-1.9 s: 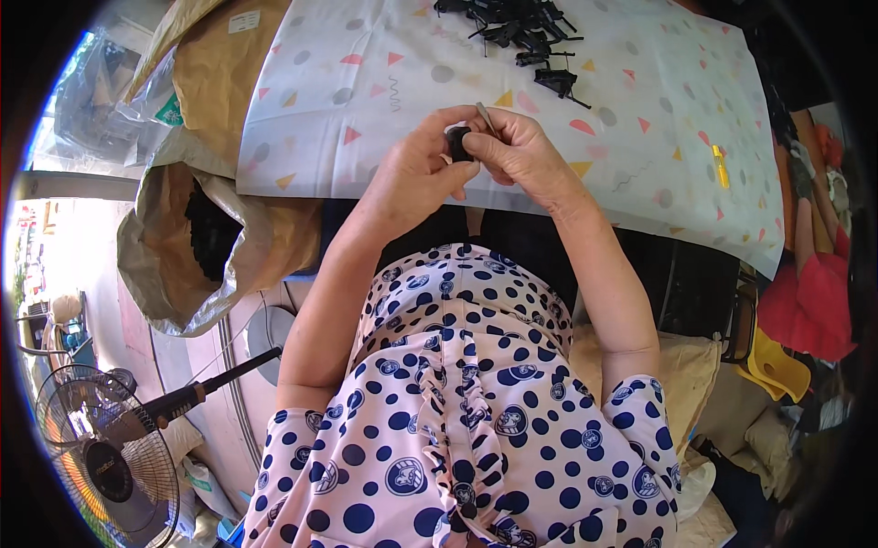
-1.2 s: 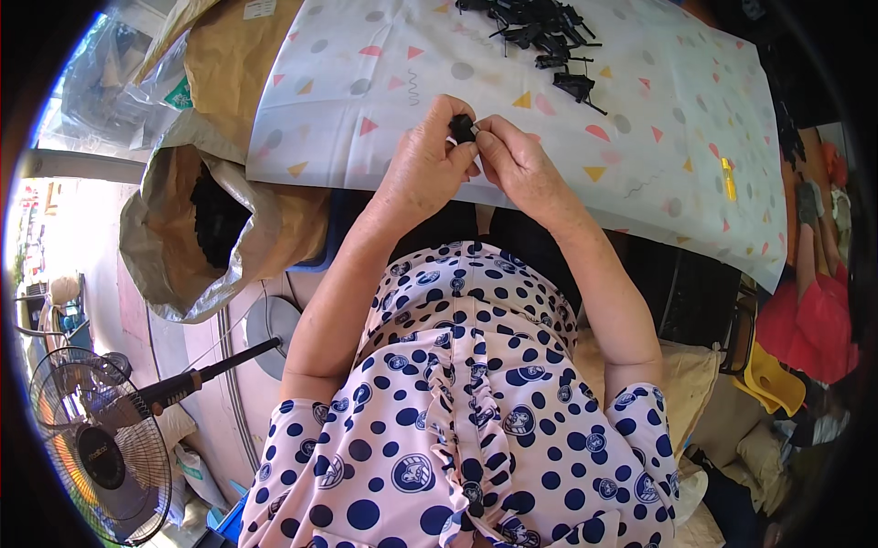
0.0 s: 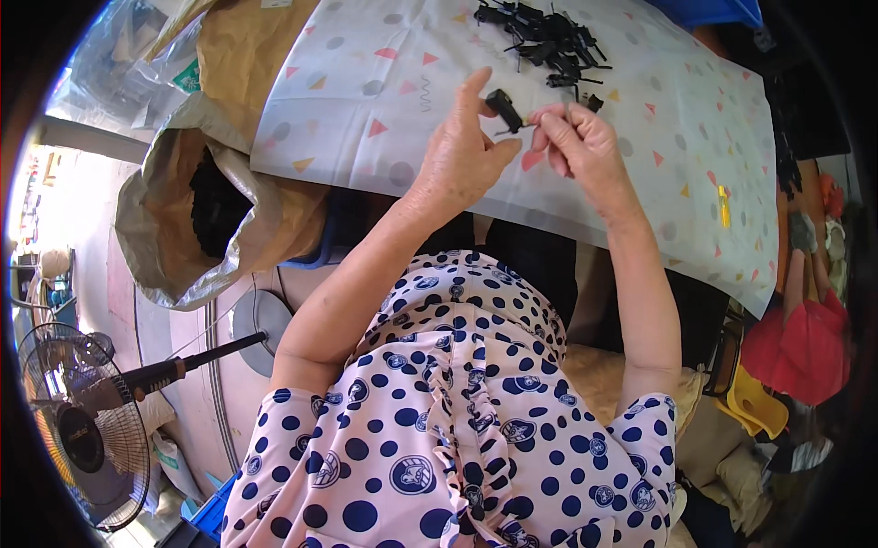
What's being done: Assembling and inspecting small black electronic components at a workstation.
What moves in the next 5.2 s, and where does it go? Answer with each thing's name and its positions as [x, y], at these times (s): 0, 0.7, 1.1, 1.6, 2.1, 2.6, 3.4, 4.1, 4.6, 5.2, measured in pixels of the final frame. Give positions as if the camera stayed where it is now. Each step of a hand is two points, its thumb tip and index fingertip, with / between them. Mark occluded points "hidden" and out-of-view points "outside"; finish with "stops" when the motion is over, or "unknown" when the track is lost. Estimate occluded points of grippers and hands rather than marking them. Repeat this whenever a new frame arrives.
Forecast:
thin metal blade tool: [565, 110] [510, 120] [503, 142] [499, 142] [491, 124] [521, 127] [491, 137] hidden hidden [477, 177]
black plastic buckle piece: [503, 110] [472, 138] [479, 134] [489, 140] [452, 112] [488, 145] [487, 135] [328, 123] hidden hidden
black plastic buckle piece: [593, 103] [593, 103] [593, 103] [593, 103] [593, 103] [593, 103] [593, 103] [593, 103] [604, 108] [450, 161]
left hand: [512, 142]/[482, 81] [486, 156]/[477, 121] [490, 149]/[483, 123] [484, 153]/[487, 129] [465, 125]/[460, 102] [481, 134]/[504, 116] [480, 149]/[489, 121] [324, 141]/[330, 107] [190, 191]/[178, 172] [452, 164]/[458, 133]
right hand: [546, 115]/[530, 122] [485, 132]/[493, 137] [509, 138]/[501, 159] [500, 147]/[496, 164] [497, 131]/[482, 145] [506, 134]/[495, 142] [503, 137]/[478, 148] [491, 135]/[491, 114] [607, 124]/[609, 116] [477, 184]/[472, 180]

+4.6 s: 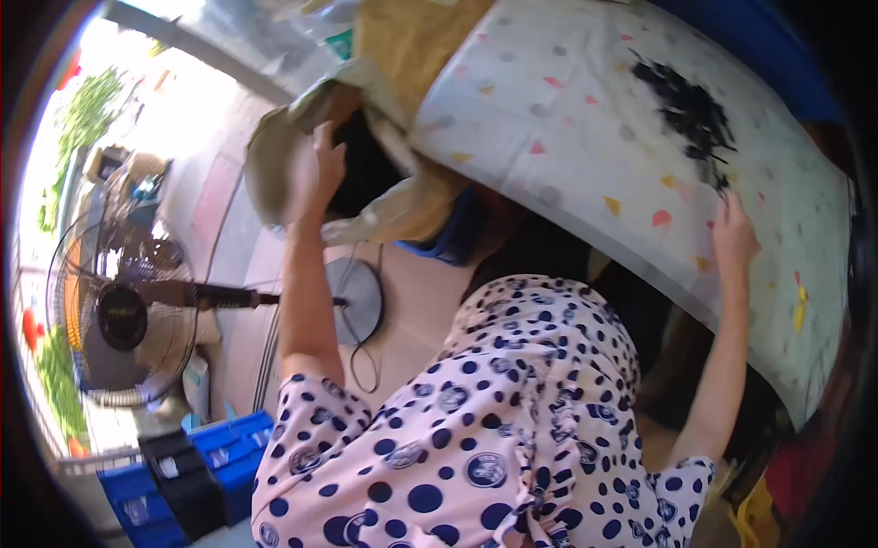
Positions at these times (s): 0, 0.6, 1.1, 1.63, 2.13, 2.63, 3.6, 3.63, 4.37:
thin metal blade tool: hidden [614, 218] [604, 229] [607, 211] [609, 201] [646, 199] [626, 209] [626, 208] [619, 173]
black plastic buckle piece: [722, 185] [599, 197] [588, 199] [596, 207] [599, 199] [590, 194] [617, 206] [617, 205] [617, 173]
left hand: [333, 143]/[325, 122] [601, 200]/[605, 174] [597, 212]/[600, 184] [598, 223]/[602, 199] [594, 207]/[602, 188] [585, 188]/[600, 170] [609, 217]/[621, 192] [610, 217]/[622, 191] [612, 181]/[626, 156]
right hand: [720, 201]/[723, 193] [612, 224]/[609, 219] [609, 233]/[608, 225] [613, 216]/[605, 217] [609, 209]/[607, 207] [626, 200]/[615, 199] [638, 213]/[613, 209] [637, 212]/[613, 208] [625, 175]/[613, 171]

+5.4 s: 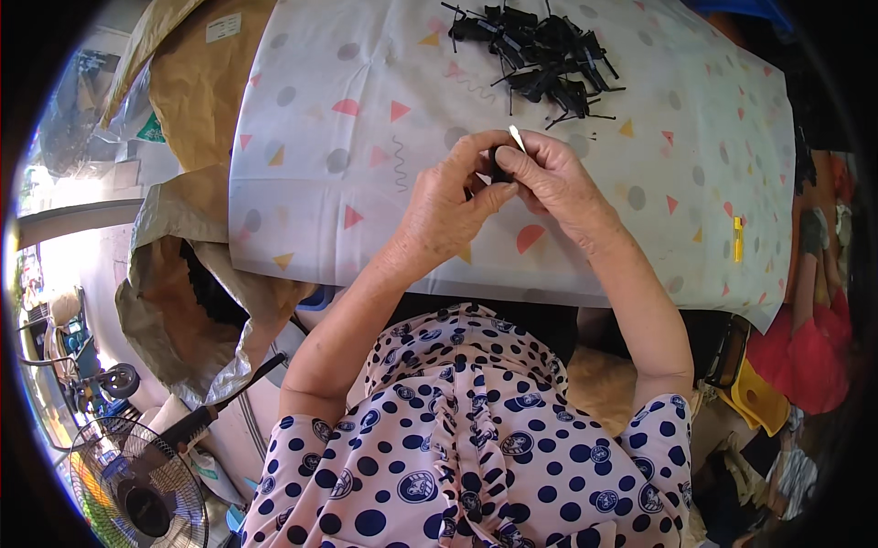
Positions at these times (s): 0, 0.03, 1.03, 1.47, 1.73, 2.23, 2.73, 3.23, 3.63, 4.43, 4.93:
thin metal blade tool: [517, 138] [517, 139] [486, 160] [517, 135] [539, 140] [520, 147] [505, 165] [485, 164] [451, 180] [561, 128] [528, 161]
black plastic buckle piece: hidden hidden hidden [450, 198] [448, 205] [455, 231] hidden hidden hidden hidden hidden
black plastic buckle piece: [499, 163] [499, 164] [475, 161] [456, 140] [468, 154] [493, 184] [484, 165] [481, 161] [407, 184] hidden hidden
black plastic buckle piece: [568, 96] [568, 96] [568, 96] [568, 96] [568, 96] [568, 96] [568, 96] [568, 96] [568, 96] [507, 122] [492, 170]
left hand: [504, 192]/[504, 137] [502, 190]/[501, 138] [480, 177]/[480, 150] [462, 142]/[466, 114] [459, 151]/[471, 116] [487, 172]/[510, 152] [481, 183]/[486, 147] [472, 178]/[481, 141] [394, 202]/[407, 163] [435, 194]/[394, 120] [494, 192]/[499, 121]
right hand: [502, 146]/[491, 161] [501, 148]/[489, 162] [492, 164]/[481, 166] [509, 143]/[496, 138] [515, 149]/[505, 142] [510, 163]/[489, 154] [513, 161]/[486, 159] [491, 164]/[467, 158] [455, 194]/[441, 178] [539, 137]/[528, 140] [504, 174]/[507, 171]

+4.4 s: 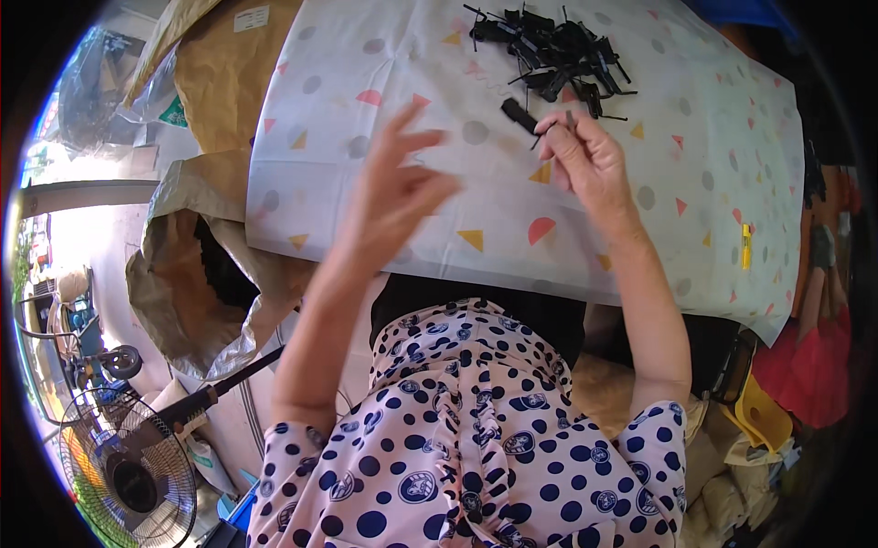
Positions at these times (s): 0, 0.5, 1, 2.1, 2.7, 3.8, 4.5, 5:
thin metal blade tool: [571, 122] [539, 153] [529, 167] [522, 157] [531, 148] [547, 151] [524, 155] [538, 163]
black plastic buckle piece: [520, 115] [505, 160] [510, 172] [518, 152] [504, 132] [517, 168] [516, 153] [502, 189]
left hand: [449, 180]/[413, 110] [506, 184]/[512, 116] [492, 196]/[528, 135] [511, 175]/[520, 141] [502, 152]/[505, 115] [516, 185]/[528, 149] [509, 171]/[514, 144] [506, 150]/[510, 162]
right hand: [549, 129]/[539, 133] [516, 164]/[519, 163] [500, 182]/[507, 164] [530, 158]/[509, 144] [531, 154]/[517, 141] [524, 159]/[519, 170] [527, 163]/[518, 169] [608, 127]/[611, 110]

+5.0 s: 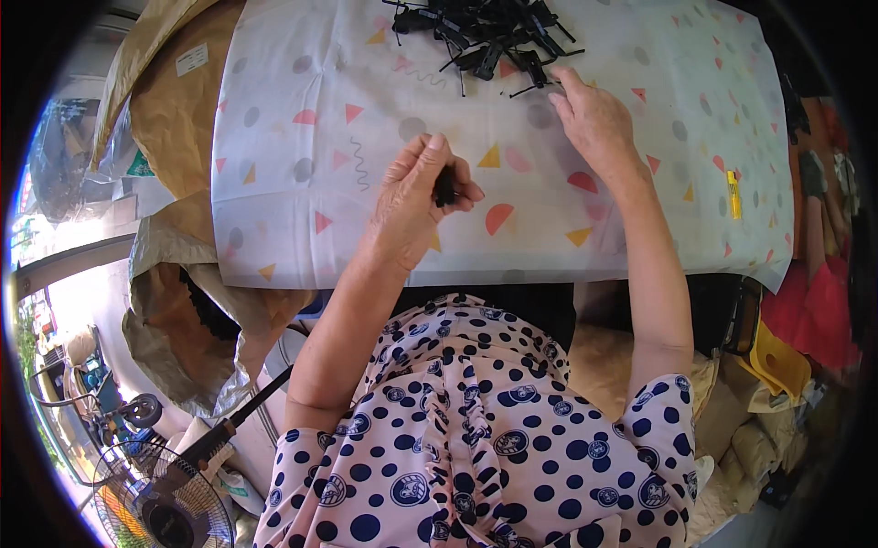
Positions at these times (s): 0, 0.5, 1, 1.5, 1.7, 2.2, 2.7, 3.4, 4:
thin metal blade tool: [482, 150] [498, 156] [515, 163] [487, 160] [480, 151] [517, 137] [511, 139] [480, 152] [416, 157]
black plastic buckle piece: [444, 186] hidden hidden hidden hidden [437, 194] [447, 226] hidden hidden
black plastic buckle piece: [531, 66] [498, 132] [469, 149] [476, 162] [470, 154] [444, 139] [483, 178] [471, 150] [403, 169]
left hand: [444, 143]/[452, 154] [518, 162]/[491, 112] [493, 165]/[476, 124] [486, 173]/[482, 144] [472, 165]/[473, 140] [448, 137]/[454, 105] [480, 171]/[507, 144] [470, 169]/[472, 123] [401, 183]/[401, 145]
right hand: [560, 94]/[560, 76] [514, 160]/[515, 155] [522, 170]/[512, 161] [495, 168]/[489, 164] [486, 160]/[481, 156] [501, 143]/[489, 140] [493, 166]/[477, 155] [491, 145]/[464, 141] [413, 164]/[398, 154]

